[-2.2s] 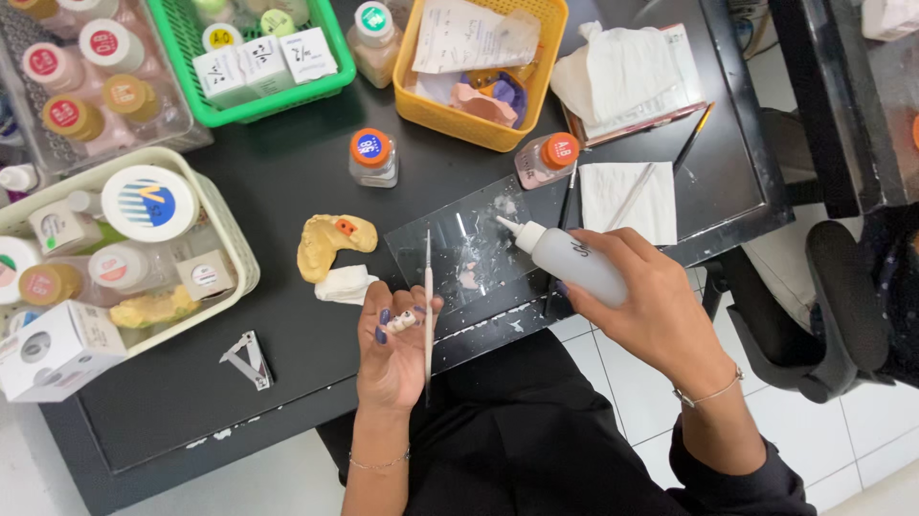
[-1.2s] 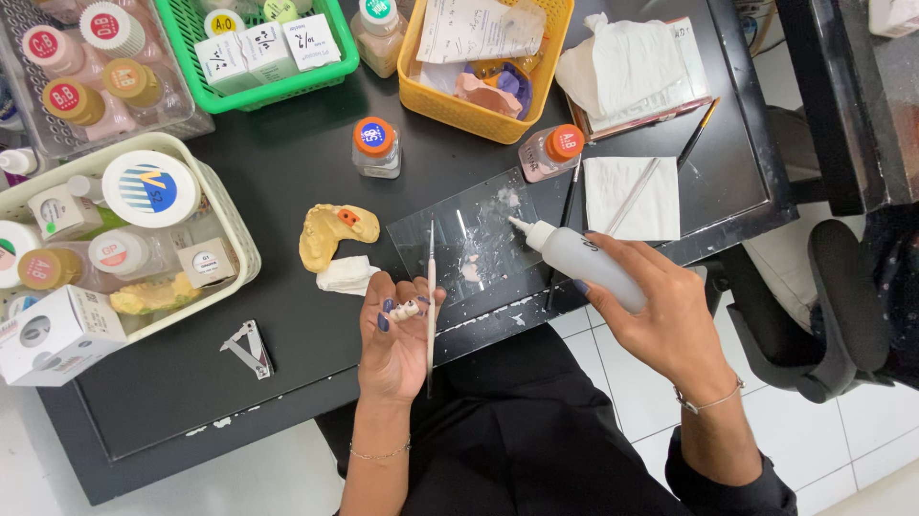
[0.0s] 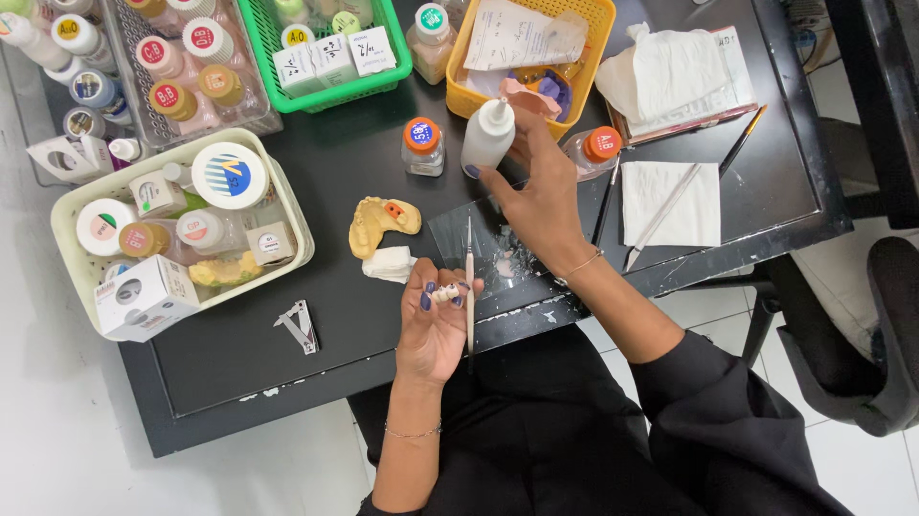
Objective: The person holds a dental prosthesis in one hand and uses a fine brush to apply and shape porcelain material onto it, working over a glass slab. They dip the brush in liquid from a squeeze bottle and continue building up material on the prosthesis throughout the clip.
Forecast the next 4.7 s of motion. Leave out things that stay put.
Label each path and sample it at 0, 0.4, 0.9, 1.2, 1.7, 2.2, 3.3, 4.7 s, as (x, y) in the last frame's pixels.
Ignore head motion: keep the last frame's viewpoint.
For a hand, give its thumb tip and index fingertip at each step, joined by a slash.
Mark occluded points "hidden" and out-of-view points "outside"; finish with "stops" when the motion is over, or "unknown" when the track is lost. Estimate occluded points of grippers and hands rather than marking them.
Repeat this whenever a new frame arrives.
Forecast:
white-handled fine brush: (470, 294) (471, 294) (468, 295) (485, 301) (588, 280) (602, 290) (722, 289) (656, 277)
right hand: (479, 169)/(502, 110) (520, 295)/(525, 290) (481, 344)/(464, 335) (504, 340)/(495, 330) (599, 299)/(593, 292) (618, 315)/(608, 296) (739, 299)/(733, 291) (660, 277)/(654, 258)

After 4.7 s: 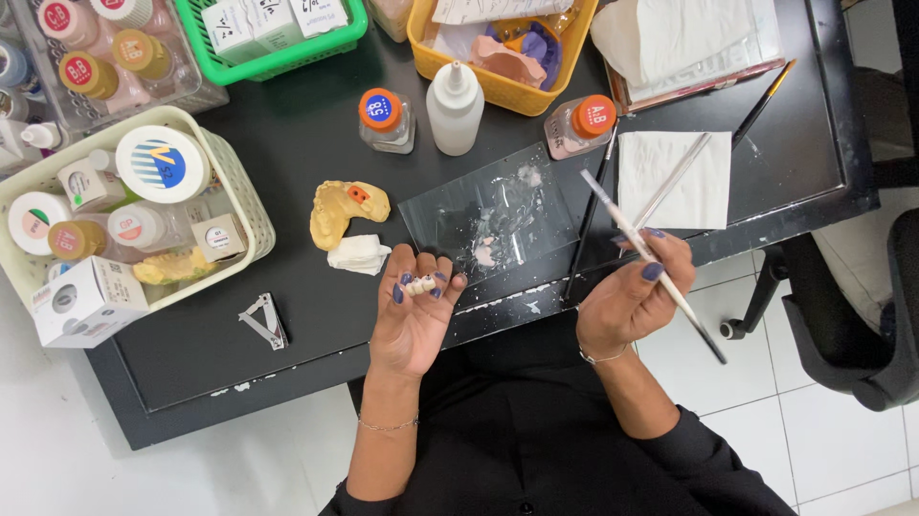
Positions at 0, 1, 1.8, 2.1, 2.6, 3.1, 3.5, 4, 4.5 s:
white-handled fine brush: (652, 265) (696, 276) (590, 269) (686, 248) (691, 247) (662, 252) (654, 245) (646, 265) (638, 272)
small white dental bridge prosthesis: (421, 285) (470, 265) (469, 252) (452, 244) (450, 240) (451, 243) (452, 240) (463, 239) (465, 236)
left hand: (401, 292)/(404, 280) (457, 276)/(436, 246) (457, 255)/(441, 232) (439, 243)/(429, 225) (434, 240)/(427, 223) (433, 239)/(426, 227) (434, 238)/(428, 224) (444, 237)/(438, 225) (445, 234)/(437, 223)
right hand: (656, 267)/(650, 243) (688, 256)/(687, 245) (579, 252)/(576, 244) (683, 241)/(675, 232) (708, 228)/(697, 225) (667, 216)/(657, 231) (648, 224)/(649, 215) (600, 256)/(579, 255) (587, 249)/(571, 249)

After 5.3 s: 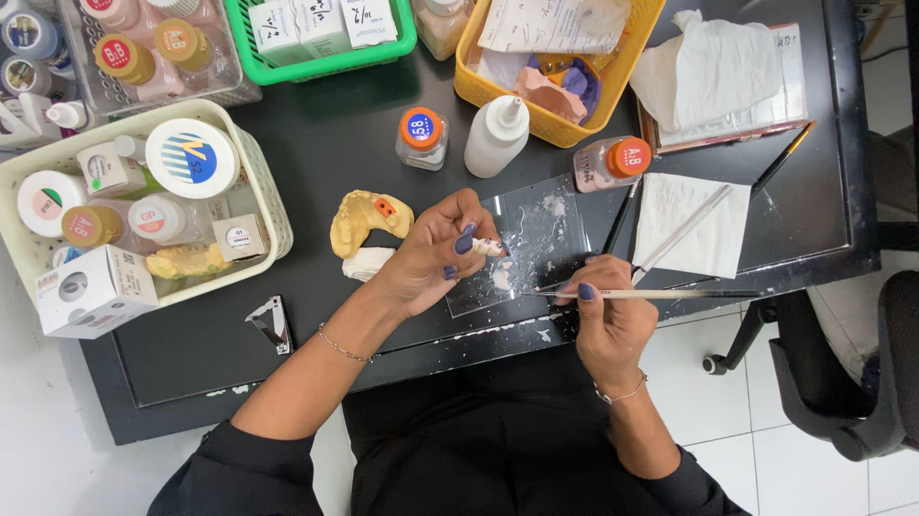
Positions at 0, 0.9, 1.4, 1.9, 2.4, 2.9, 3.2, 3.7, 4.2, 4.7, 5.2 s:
white-handled fine brush: (639, 294) (671, 288) (643, 310) (632, 308) (650, 294) (631, 296) (641, 288) (648, 287) (649, 288) (730, 381) (765, 502)
small white dental bridge prosthesis: (487, 247) (491, 245) (491, 242) (494, 241) (496, 241) (499, 240) (500, 240) (498, 239) (488, 248) (556, 352) (575, 424)
left hand: (466, 245)/(459, 231) (473, 245)/(462, 229) (469, 241)/(460, 230) (469, 237)/(466, 227) (477, 237)/(467, 227) (480, 250)/(472, 228) (473, 240)/(472, 227) (469, 237)/(471, 228) (469, 251)/(459, 232) (544, 362)/(519, 327) (551, 437)/(528, 382)
right hand: (585, 279)/(572, 286) (620, 270)/(601, 273) (580, 285)/(573, 284) (574, 277)/(569, 275) (593, 271)/(579, 271) (578, 269)/(569, 271) (580, 270)/(571, 275) (590, 265)/(580, 266) (603, 273)/(589, 269) (696, 379)/(687, 364) (733, 498)/(712, 476)

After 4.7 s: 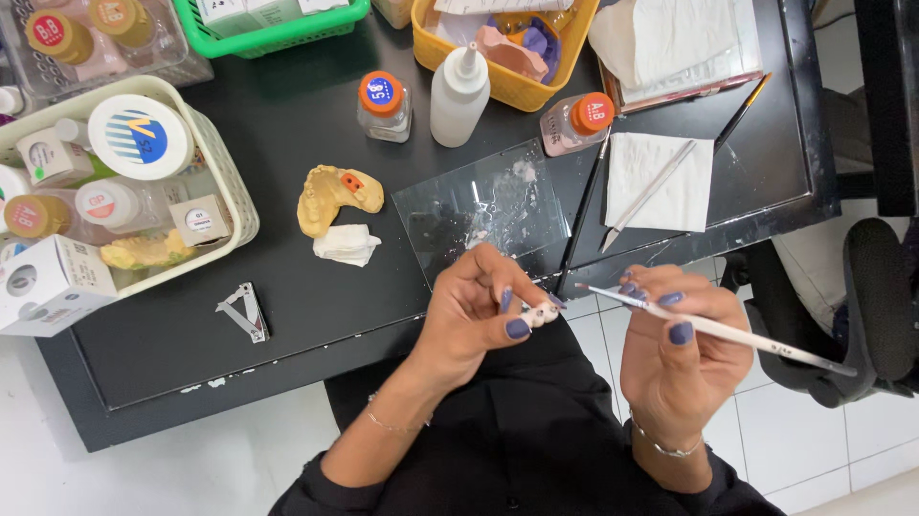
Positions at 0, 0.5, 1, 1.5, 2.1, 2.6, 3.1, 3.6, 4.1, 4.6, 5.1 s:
white-handled fine brush: (707, 325) (746, 436) (759, 468) (701, 477) (694, 474) (692, 473) (689, 472) (688, 473) (678, 471) stops
small white dental bridge prosthesis: (537, 315) (559, 381) (555, 393) (563, 383) (563, 380) (564, 380) (561, 381) (558, 381) stops
left hand: (525, 325)/(499, 295) (536, 395)/(511, 346) (523, 403)/(504, 359) (537, 396)/(522, 355) (540, 391)/(524, 353) (540, 392)/(524, 354) (541, 390)/(523, 355) (537, 393)/(521, 354) (534, 392)/(516, 354) stops
right hand: (674, 327)/(665, 314) (715, 436)/(695, 418) (749, 454)/(721, 429) (699, 464)/(705, 433) (686, 457)/(695, 429) (682, 455)/(692, 425) (678, 454)/(689, 430) (675, 462)/(688, 432) (663, 454)/(678, 434) (656, 449)/(675, 434) (667, 465)/(678, 439)

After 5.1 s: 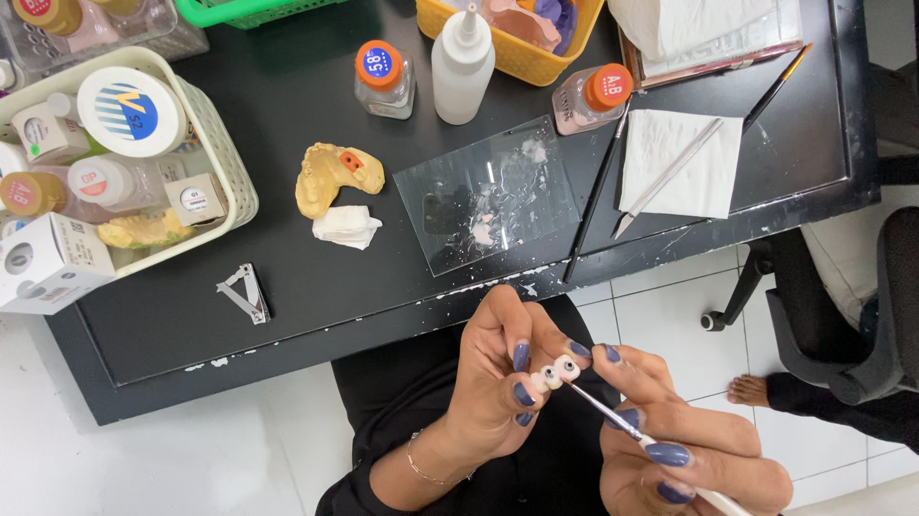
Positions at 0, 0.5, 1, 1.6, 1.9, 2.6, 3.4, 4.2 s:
right hand: (671, 466)/(685, 439) (666, 455)/(685, 437) (664, 457)/(684, 439) (660, 460)/(682, 441) (670, 458)/(689, 439) (661, 456)/(679, 438) (692, 475)/(688, 440) (675, 470)/(679, 440)

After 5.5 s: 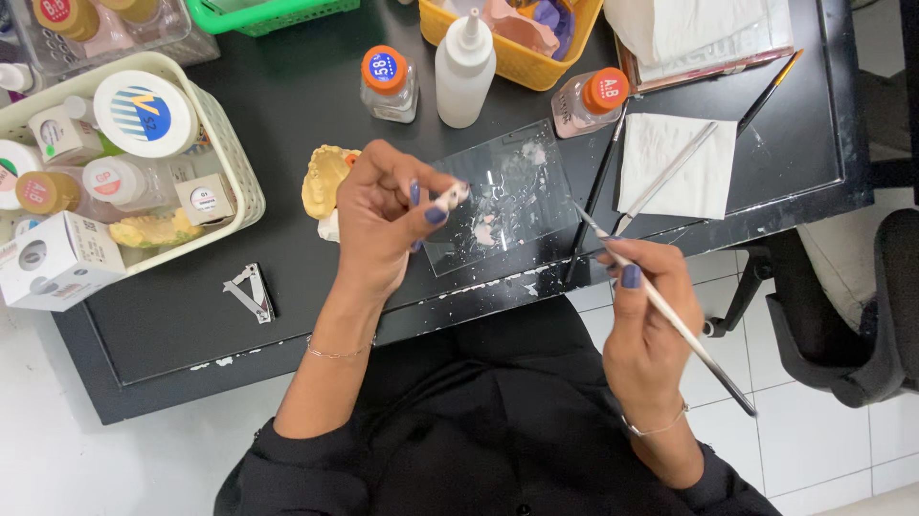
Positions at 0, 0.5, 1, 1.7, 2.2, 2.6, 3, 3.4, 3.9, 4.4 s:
white-handled fine brush: (661, 304) (600, 260) (604, 230) (589, 248) (650, 246) (649, 270) (641, 247) (629, 242) (622, 241) (621, 247)
small white dental bridge prosthesis: (449, 198) (472, 207) (497, 206) (477, 220) (468, 222) (483, 212) (493, 212) stops
left hand: (447, 208)/(407, 191) (455, 212)/(434, 196) (484, 211)/(466, 182) (466, 222)/(448, 199) (458, 220)/(441, 198) (466, 213)/(452, 193) (477, 215)/(463, 192) stops
right hand: (626, 267)/(621, 259) (567, 235)/(565, 221) (570, 209)/(580, 203) (573, 228)/(575, 219) (652, 221)/(643, 218) (632, 251)/(649, 250) (603, 245)/(592, 245) (590, 236)/(581, 238) (582, 233)/(575, 235) (580, 239)/(575, 242)

